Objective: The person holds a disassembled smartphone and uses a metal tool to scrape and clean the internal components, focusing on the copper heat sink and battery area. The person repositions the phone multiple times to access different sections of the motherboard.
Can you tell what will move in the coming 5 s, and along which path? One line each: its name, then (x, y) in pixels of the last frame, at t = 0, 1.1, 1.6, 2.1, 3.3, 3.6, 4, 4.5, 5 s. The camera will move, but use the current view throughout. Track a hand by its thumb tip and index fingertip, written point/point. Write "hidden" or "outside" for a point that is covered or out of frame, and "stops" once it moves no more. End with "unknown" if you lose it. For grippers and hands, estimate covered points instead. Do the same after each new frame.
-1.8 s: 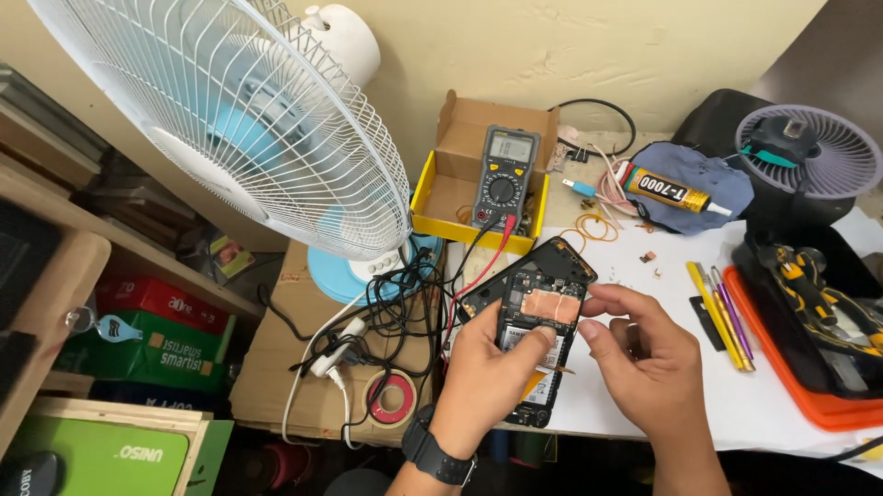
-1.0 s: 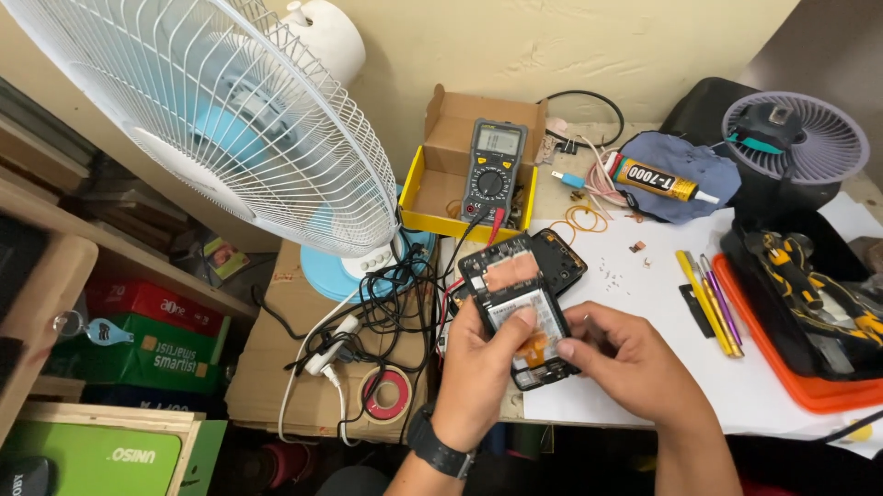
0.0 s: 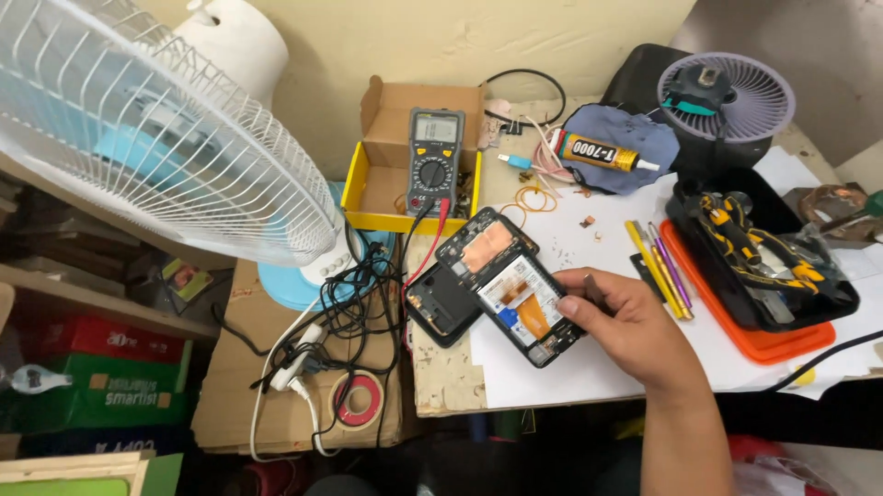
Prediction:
disassembled black smartphone: (516, 287) (514, 298) (475, 265) (469, 262) (464, 261) (463, 260) (455, 259) (453, 258) (445, 261)
thin metal tool: (595, 291) (675, 251) (533, 301) (518, 316) (511, 331) (513, 334) (508, 336) (501, 338) (499, 352)
motherboard with copper heat sink: (484, 245) (446, 313) (424, 303) (419, 308) stops
left hand: (387, 474)/(414, 478) (422, 280)/(474, 264) (385, 283)/(426, 251) (376, 291)/(414, 255) (374, 295)/(412, 256) (375, 295)/(409, 256) (372, 297)/(401, 254) stops
right hand: (562, 302)/(549, 279) (668, 265)/(641, 249) (503, 315)/(513, 296) (488, 327)/(497, 313) (483, 337)/(486, 323) (483, 342)/(485, 327) (478, 336)/(482, 334) (471, 337)/(473, 333) (469, 338)/(460, 336)

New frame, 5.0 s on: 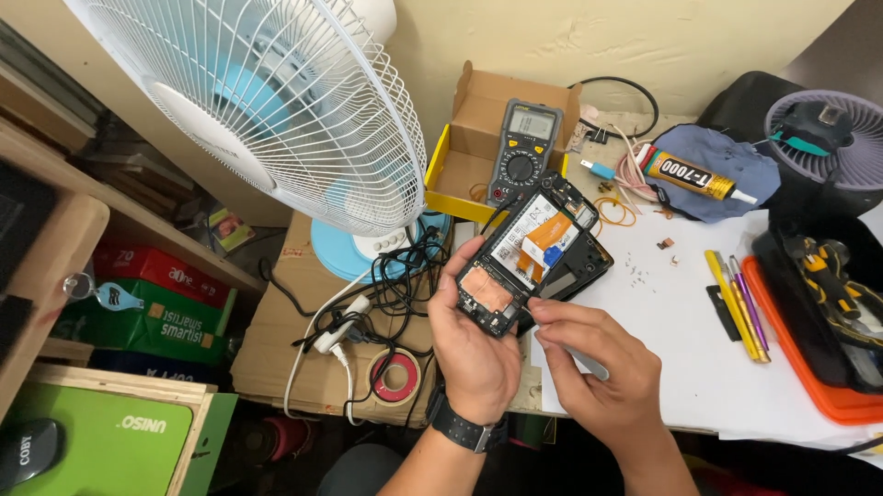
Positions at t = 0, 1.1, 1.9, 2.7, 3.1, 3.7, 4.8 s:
disassembled black smartphone: (527, 256) (527, 254) (527, 259) (545, 258) (539, 262) (535, 262) (556, 258)
thin metal tool: (579, 357) (530, 317) (556, 366) (613, 319) (600, 320) (623, 320) (597, 334)
motherboard with copper heat sink: (486, 295) (482, 289) (479, 296) (508, 308) (506, 318) (502, 317) (521, 320)
left hand: (445, 278)/(478, 242) (449, 275)/(477, 246) (442, 273)/(478, 250) (479, 284)/(494, 243) (507, 295)/(492, 251) (505, 300)/(491, 254) (504, 276)/(508, 251)
right hand: (547, 337)/(541, 333) (541, 349)/(535, 341) (530, 352)/(526, 344) (575, 321)/(578, 310) (563, 325)/(564, 314) (603, 320)/(586, 311) (548, 324)/(552, 309)

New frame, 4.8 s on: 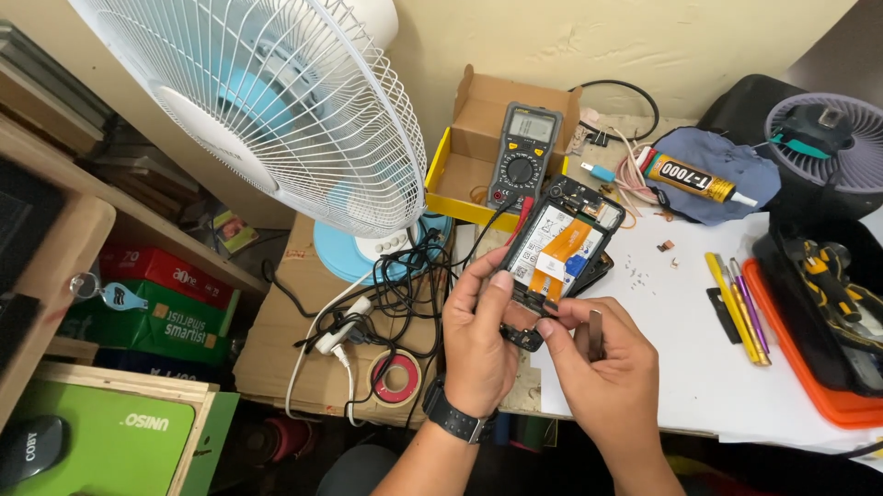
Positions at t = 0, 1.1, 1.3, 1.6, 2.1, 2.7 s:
disassembled black smartphone: (556, 260) (531, 258) (526, 264) (532, 266) (540, 294) (528, 293)
thin metal tool: (596, 336) (617, 328) (641, 327) (741, 309) (834, 314) (677, 311)
motherboard with copper heat sink: (520, 322) (517, 316) (541, 324) (632, 295) (716, 280) (586, 336)
left hand: (503, 278)/(508, 253) (425, 276)/(486, 254) (424, 276)/(482, 254) (432, 273)/(489, 255) (486, 282)/(504, 271) (462, 280)/(492, 264)
right hand: (547, 326)/(552, 311) (563, 324)/(565, 315) (585, 327)/(587, 318) (680, 304)/(682, 292) (764, 301)/(777, 293) (636, 325)/(638, 314)

